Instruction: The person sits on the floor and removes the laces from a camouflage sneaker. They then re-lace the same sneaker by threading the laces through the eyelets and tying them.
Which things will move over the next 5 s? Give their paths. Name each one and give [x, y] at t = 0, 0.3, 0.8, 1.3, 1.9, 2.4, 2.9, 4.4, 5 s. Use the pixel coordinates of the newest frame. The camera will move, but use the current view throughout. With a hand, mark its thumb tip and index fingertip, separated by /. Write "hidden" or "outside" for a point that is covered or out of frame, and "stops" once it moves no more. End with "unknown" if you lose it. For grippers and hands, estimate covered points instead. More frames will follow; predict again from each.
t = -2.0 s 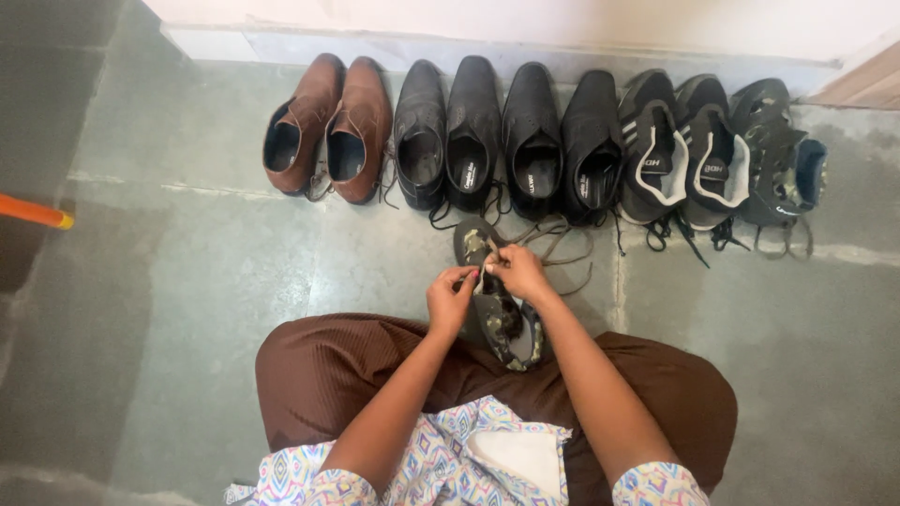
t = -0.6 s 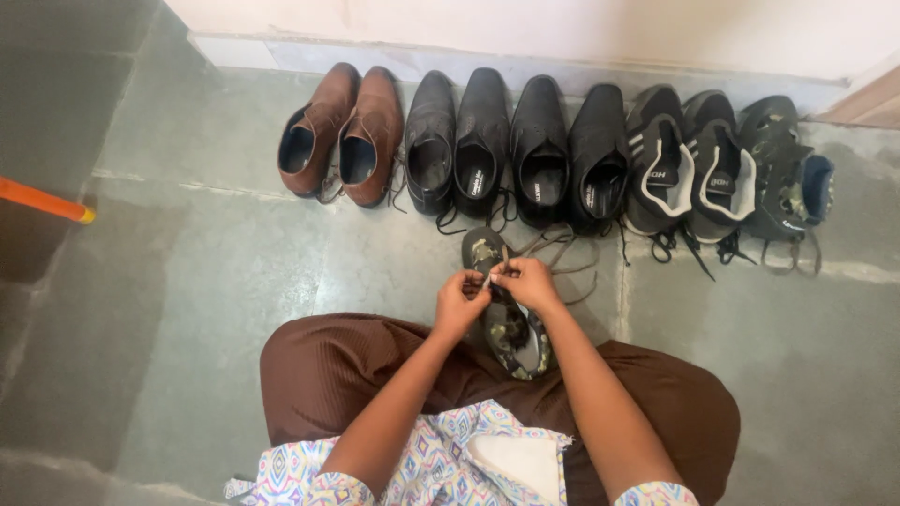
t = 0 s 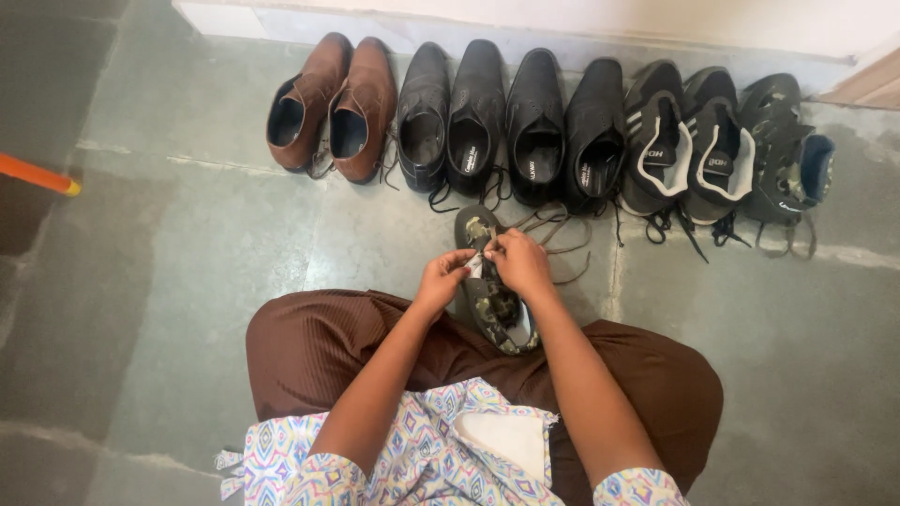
camouflage sneaker: [495, 281] [494, 283] [492, 284] [491, 278] [495, 281] [499, 282] [517, 273] stops
olive-brown shoelace: [541, 236] [540, 237] [541, 240] [539, 230] [541, 231] [526, 237] [482, 254] [494, 249] [499, 253]
left hand: [467, 270]/[474, 253] [465, 271]/[473, 254] [467, 271]/[474, 255] [465, 259]/[474, 249] [471, 256]/[474, 254] [434, 242]/[432, 243] [290, 204]/[286, 207] [426, 230]/[423, 231] [439, 216]/[437, 200]
right hand: [488, 253]/[491, 251] [491, 251]/[494, 250] [489, 252]/[494, 253] [484, 247]/[491, 246] [479, 252]/[484, 249] [511, 256]/[519, 245] [534, 253]/[537, 249] stops

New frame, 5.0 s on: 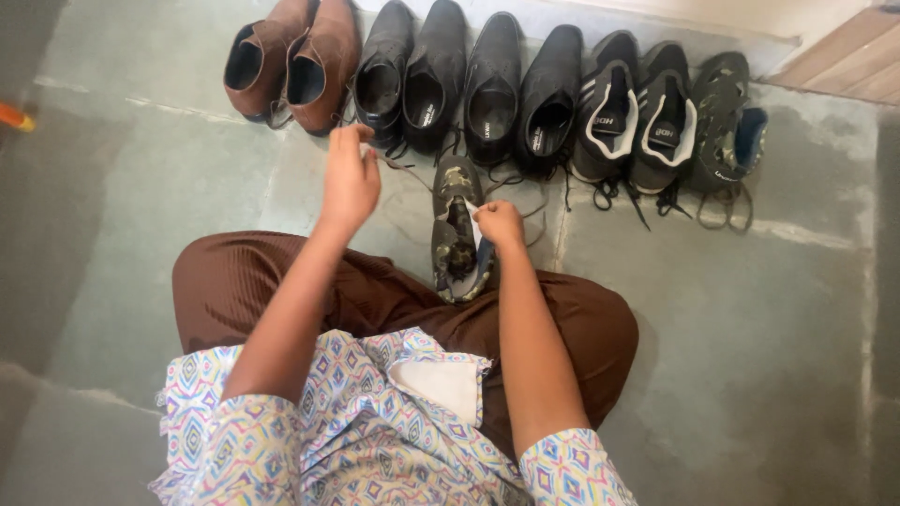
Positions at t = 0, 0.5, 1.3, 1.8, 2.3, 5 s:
camouflage sneaker: [460, 231] [460, 232] [464, 244] [464, 244] [464, 244] [473, 256]
olive-brown shoelace: [429, 194] [435, 198] [400, 203] [383, 220] [385, 258] hidden
left hand: [371, 152]/[367, 135] [438, 215]/[439, 203] [181, 164]/[155, 152] [75, 123]/[34, 86] [276, 1]/outside [483, 276]/[457, 213]
right hand: [477, 215]/[479, 214] [476, 213]/[472, 212] [528, 217]/[547, 218] [625, 153]/[629, 147] outside unknown

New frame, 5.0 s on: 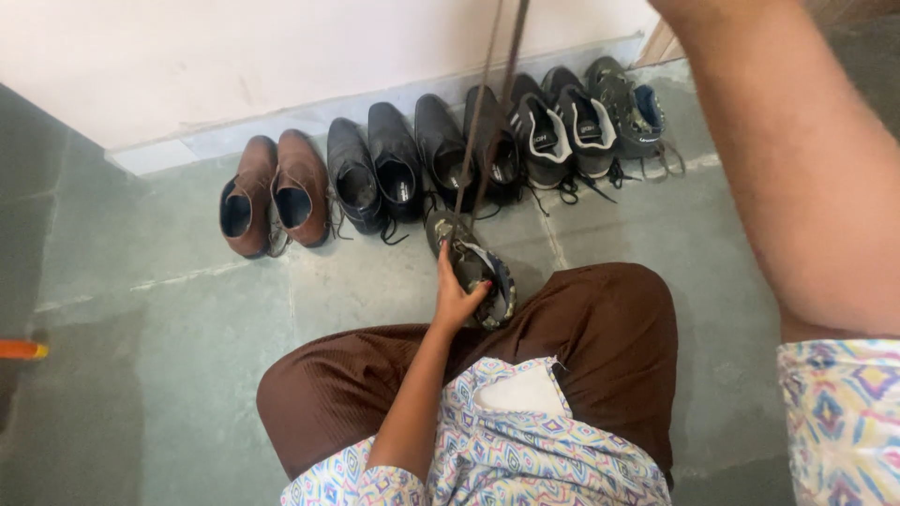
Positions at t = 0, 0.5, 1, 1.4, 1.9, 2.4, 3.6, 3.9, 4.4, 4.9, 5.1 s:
left hand: [486, 285]/[442, 241] [485, 277]/[440, 234] [339, 251]/[344, 247] [375, 265]/[365, 263] [474, 293]/[449, 262] [432, 295]/[429, 270] [443, 277]/[435, 263] [431, 274]/[442, 267] [434, 275]/[442, 268] stops

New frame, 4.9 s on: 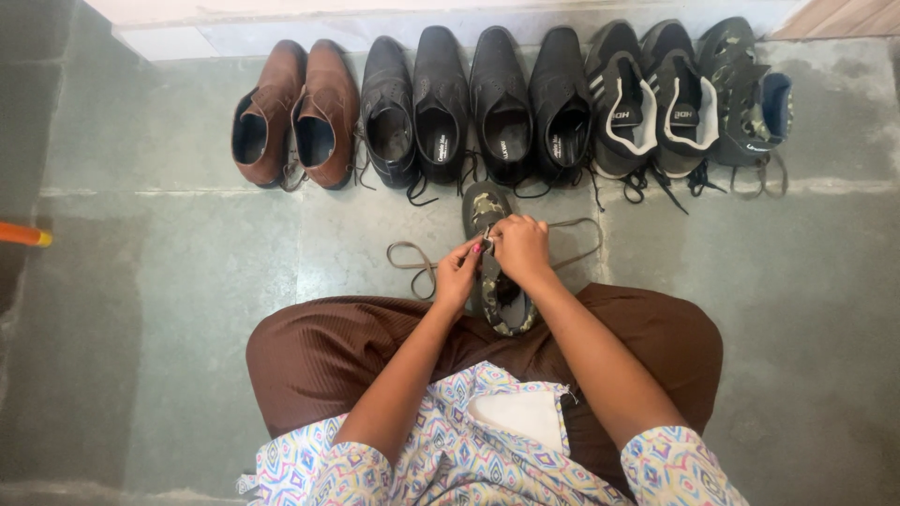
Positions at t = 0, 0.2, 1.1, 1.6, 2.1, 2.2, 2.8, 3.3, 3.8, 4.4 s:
olive-brown shoelace: [484, 239] [485, 238] [486, 236] [489, 234] [487, 235] [488, 233] [478, 249] [495, 235] [502, 230] [511, 231]
left hand: [479, 247]/[485, 238] [480, 248]/[486, 238] [482, 240]/[482, 238] [466, 238]/[467, 238] [451, 239]/[451, 231] [440, 238]/[441, 230] [424, 277]/[425, 259] [487, 249]/[488, 231] [487, 252]/[489, 247] [468, 259]/[470, 256]
right hand: [494, 236]/[495, 236] [495, 236]/[495, 237] [500, 247]/[493, 233] [522, 258]/[534, 235] [532, 269]/[547, 266] [537, 270]/[552, 267] [542, 275]/[561, 271] [547, 251]/[568, 250] [543, 220]/[542, 206] [590, 189]/[591, 185]

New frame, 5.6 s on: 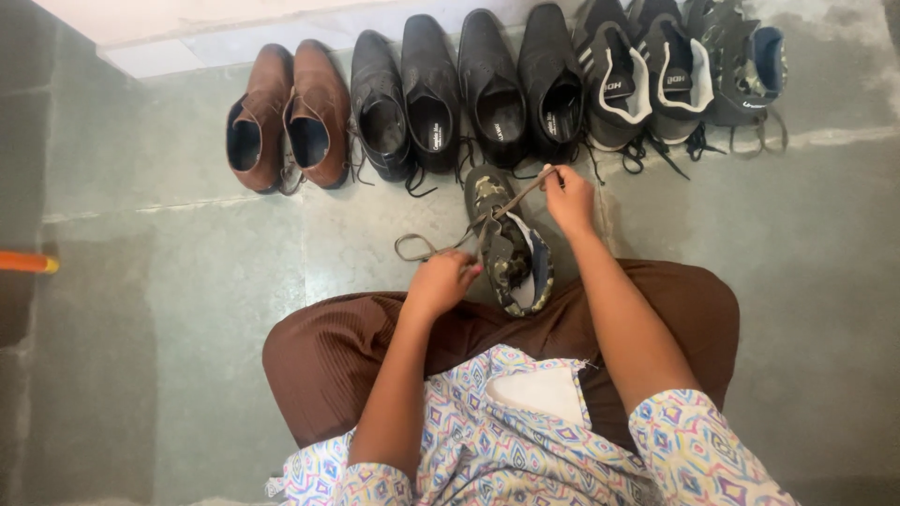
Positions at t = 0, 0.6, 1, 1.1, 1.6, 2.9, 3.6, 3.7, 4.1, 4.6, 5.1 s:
camouflage sneaker: [508, 242] [508, 242] [508, 242] [508, 242] [508, 242] [508, 242] [507, 247] [504, 246] [501, 247] [495, 244] [488, 236]
olive-brown shoelace: [495, 215] [492, 218] [494, 214] [494, 214] [483, 217] [490, 222] [482, 237] [478, 236] [465, 239] [467, 232] [445, 217]
left hand: [474, 266]/[469, 261] [479, 235]/[478, 234] [487, 242]/[489, 247] [481, 241]/[488, 246] [469, 239]/[460, 228] [481, 249]/[485, 248] [472, 281]/[475, 280] [468, 283]/[471, 281] [460, 244]/[455, 229] [469, 239]/[463, 232] [421, 221]/[418, 210]
right hand: [547, 167]/[545, 175] [541, 175]/[543, 174] [532, 188]/[534, 182] [532, 190]/[534, 182] [526, 193]/[519, 181] [518, 201]/[518, 194] [518, 220]/[524, 218] [519, 224]/[525, 221] [511, 243]/[525, 232] [524, 233]/[529, 233] [517, 240]/[521, 243]

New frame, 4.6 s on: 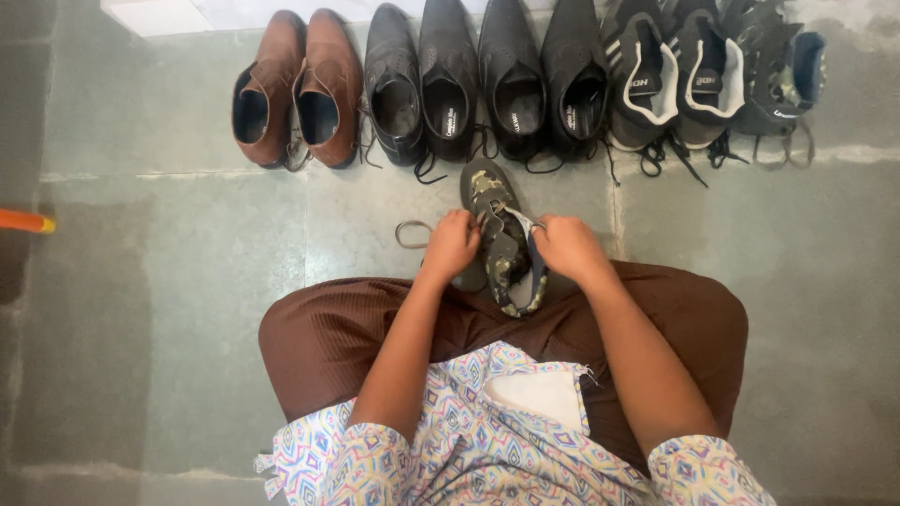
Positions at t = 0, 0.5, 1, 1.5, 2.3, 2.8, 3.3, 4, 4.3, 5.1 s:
olive-brown shoelace: [475, 222] [454, 206] [421, 207] [505, 243] [499, 211] [510, 218] [509, 211] stops
left hand: [477, 229]/[471, 222] [429, 208]/[426, 197] [339, 197]/[341, 191] [540, 332]/[562, 318] [484, 252]/[486, 234] [505, 222]/[503, 214] stops
right hand: [535, 228]/[540, 228] [527, 235]/[530, 238] [515, 236]/[529, 219] [529, 231]/[493, 253] [548, 201]/[541, 206] [526, 214]/[521, 200] [516, 222]/[520, 203] [528, 215]/[520, 202] stops

